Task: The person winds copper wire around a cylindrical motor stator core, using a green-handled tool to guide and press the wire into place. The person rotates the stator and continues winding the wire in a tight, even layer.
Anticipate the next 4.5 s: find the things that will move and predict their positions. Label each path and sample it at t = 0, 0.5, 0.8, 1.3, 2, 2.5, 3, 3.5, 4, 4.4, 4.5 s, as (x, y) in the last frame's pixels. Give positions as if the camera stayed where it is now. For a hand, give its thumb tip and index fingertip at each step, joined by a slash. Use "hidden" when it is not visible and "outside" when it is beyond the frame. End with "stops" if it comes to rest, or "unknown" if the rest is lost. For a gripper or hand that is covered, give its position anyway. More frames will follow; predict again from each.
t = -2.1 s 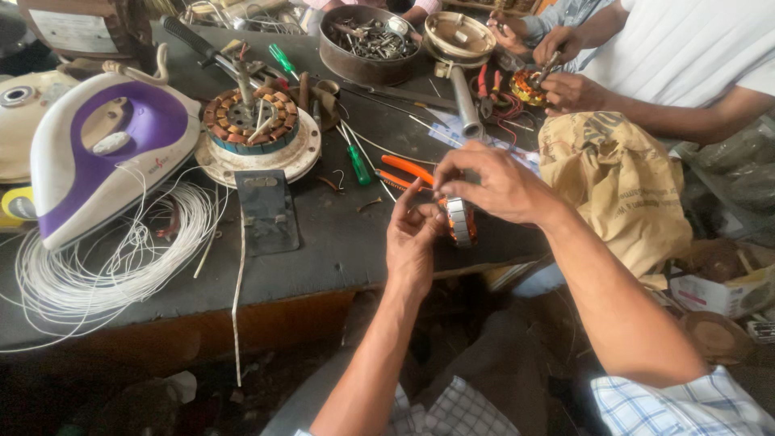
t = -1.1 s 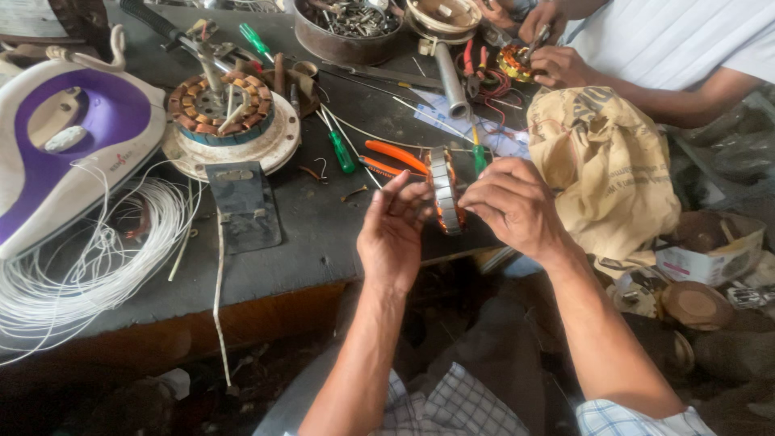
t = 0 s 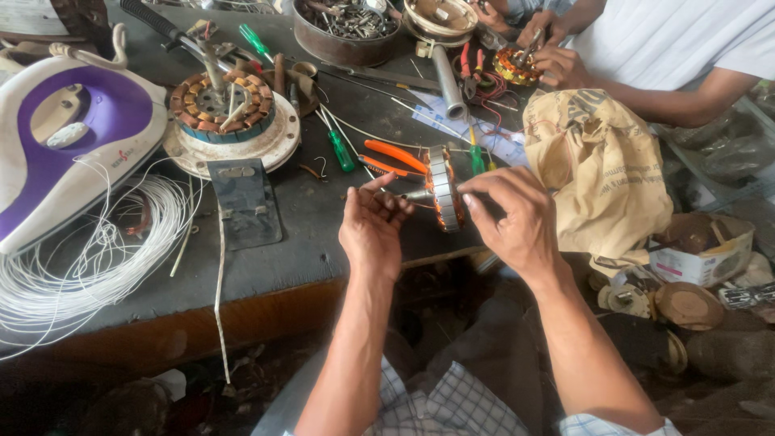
copper-wound motor stator with shaft: (443, 189) (432, 186) (424, 209) (424, 209) (424, 209) (413, 213) (418, 200) (425, 199) (428, 198) (424, 207) (424, 207)
thin copper wire strand: (420, 203) (438, 199) (427, 189) (389, 184) (388, 180) (398, 181) (446, 186) (455, 201) (454, 202) (448, 183) (435, 180)
left hand: (349, 192)/(389, 180) (352, 188)/(386, 172) (351, 188)/(387, 172) (334, 194)/(369, 176) (349, 185)/(394, 172) (349, 184)/(392, 176) (353, 182)/(396, 172) (358, 180)/(410, 175) (350, 190)/(403, 179) (333, 194)/(381, 177) (332, 193)/(380, 177)
right hand: (469, 196)/(468, 189) (455, 207)/(449, 198) (450, 195)/(446, 181) (410, 187)/(402, 186) (397, 178)/(391, 168) (427, 185)/(423, 176) (457, 189)/(451, 181) (469, 204)/(462, 199) (464, 203)/(461, 201) (459, 183)/(455, 178) (447, 186)/(443, 181)

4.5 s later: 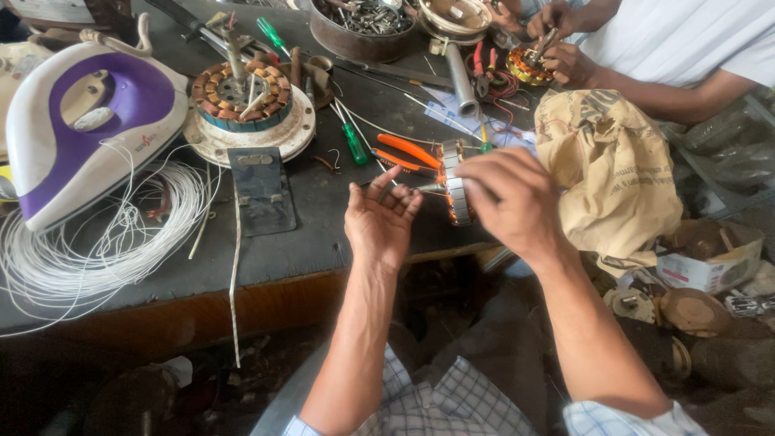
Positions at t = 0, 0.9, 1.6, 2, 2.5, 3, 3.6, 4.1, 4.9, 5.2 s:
thin copper wire strand: (453, 173) (395, 180) (444, 175) (469, 180) (471, 195) (476, 181) (402, 171) (405, 168) (461, 180) (471, 196)
left hand: (349, 185)/(397, 170) (350, 177)/(401, 165) (360, 170)/(415, 163) (360, 169)/(421, 168) (359, 175)/(421, 168) (346, 179)/(405, 171) (334, 184)/(391, 168) (346, 177)/(409, 165) (345, 174)/(414, 164) (370, 173)/(414, 161)
right hand: (467, 178)/(463, 172) (414, 185)/(403, 171) (457, 175)/(453, 168) (482, 186)/(475, 180) (484, 196)/(479, 192) (486, 179)/(483, 173) (428, 172)/(414, 175) (418, 171)/(412, 166) (476, 190)/(466, 179) (484, 198)/(480, 193)

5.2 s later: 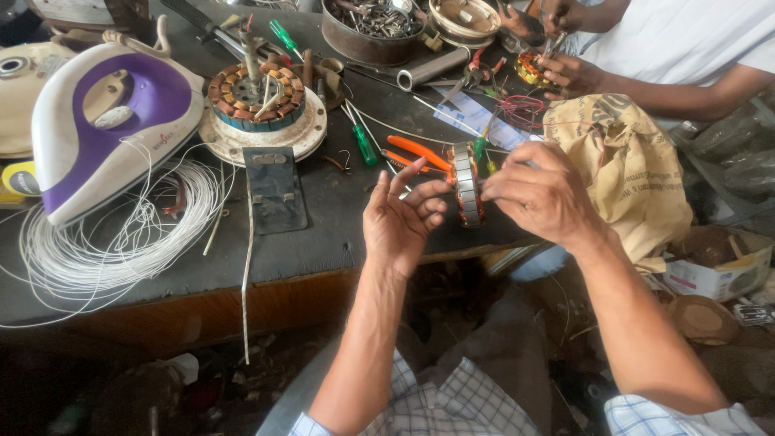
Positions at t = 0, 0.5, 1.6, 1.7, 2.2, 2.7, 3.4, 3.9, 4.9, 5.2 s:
copper-wound motor stator with shaft: (466, 184) (479, 195) (479, 195) (479, 195) (479, 195) (479, 195) (486, 194) (483, 184) (490, 187) (490, 187)
thin copper wire strand: (481, 196) (479, 189) (421, 169) (422, 171) (426, 172) (418, 176) (451, 174) (483, 195) (435, 194) (425, 180)
left hand: (381, 172)/(424, 161) (364, 179)/(417, 173) (366, 178)/(423, 169) (364, 177)/(423, 168) (363, 178)/(424, 170) (364, 177)/(421, 173) (381, 172)/(428, 172) (414, 179)/(439, 175) (384, 188)/(417, 177) (380, 184)/(412, 171)
right hand: (495, 199)/(490, 194) (488, 195)/(485, 186) (427, 174)/(424, 165) (431, 173)/(429, 165) (438, 170)/(429, 163) (444, 176)/(427, 165) (484, 181)/(461, 171) (494, 200)/(489, 192) (500, 193)/(498, 182) (444, 191)/(438, 174)

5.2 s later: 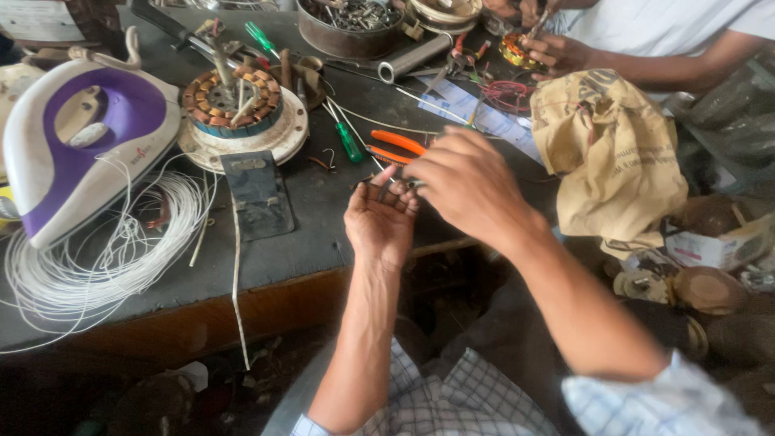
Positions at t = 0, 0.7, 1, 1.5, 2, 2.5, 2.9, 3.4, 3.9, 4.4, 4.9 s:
thin copper wire strand: (402, 178) (374, 175) (372, 179) (458, 173) (461, 190) (462, 169) (399, 204) (391, 189) (392, 170) (447, 166) (464, 192)
left hand: (359, 185)/(390, 169) (347, 180)/(399, 172) (339, 179)/(406, 164) (336, 176)/(409, 165) (334, 184)/(404, 165) (318, 180)/(382, 167) (305, 188)/(368, 165) (302, 190)/(365, 163) (323, 177)/(395, 161) (330, 174)/(400, 158) (333, 175)/(405, 159)
right hand: (418, 188)/(411, 171) (396, 173)/(390, 164) (418, 166)/(416, 160) (467, 179)/(463, 169) (471, 195)/(467, 184) (473, 169)/(468, 161) (408, 212)/(402, 202) (415, 198)/(410, 193) (401, 170)/(398, 162) (456, 169)/(452, 154) (473, 200)/(469, 187)

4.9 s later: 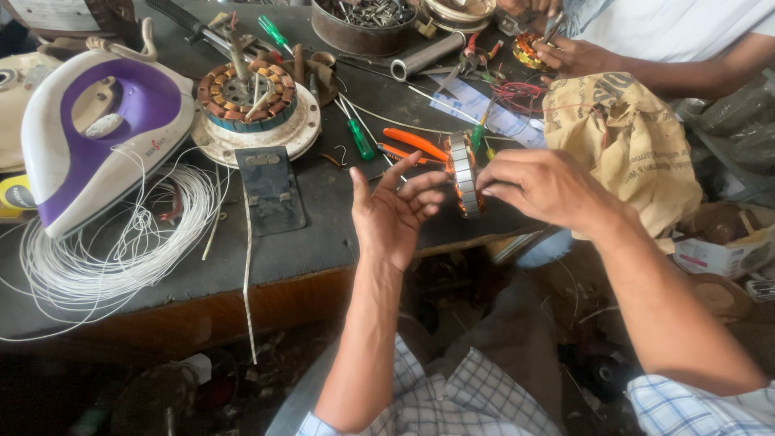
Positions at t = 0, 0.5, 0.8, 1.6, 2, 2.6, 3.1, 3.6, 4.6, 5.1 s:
thin copper wire strand: (478, 189) (478, 175) (429, 177) (464, 197) (462, 206) (405, 179) (422, 170) (446, 165) (475, 193) (475, 189)
left hand: (347, 167)/(419, 153) (330, 173)/(395, 163) (317, 177)/(379, 156) (344, 169)/(389, 158) (347, 169)/(401, 161) (314, 177)/(361, 156) (349, 162)/(403, 155) (351, 163)/(408, 154) (392, 169)/(423, 161) (372, 171)/(412, 171)
right hand: (488, 197)/(484, 184) (485, 181)/(484, 168) (442, 192)/(439, 169) (477, 208)/(470, 193) (470, 212)/(470, 200) (418, 178)/(415, 178) (426, 172)/(424, 160) (454, 168)/(460, 157) (483, 194)/(482, 187) (486, 191)/(482, 187)

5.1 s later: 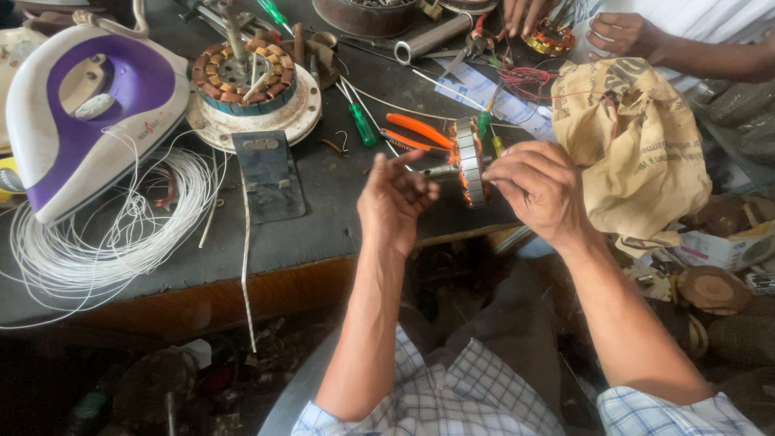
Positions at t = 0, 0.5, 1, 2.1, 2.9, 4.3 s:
thin copper wire strand: (483, 177) (438, 170) (411, 166) (477, 147) (485, 169) (416, 157)
left hand: (377, 156)/(418, 157) (363, 161)/(400, 149) (346, 162)/(388, 146) (361, 150)/(416, 143) (344, 152)/(412, 150) (368, 147)/(415, 147)
right hand: (494, 179)/(491, 174) (449, 178)/(446, 156) (431, 169)/(422, 165) (485, 152)/(484, 139) (494, 171)/(495, 166) (427, 158)/(421, 152)

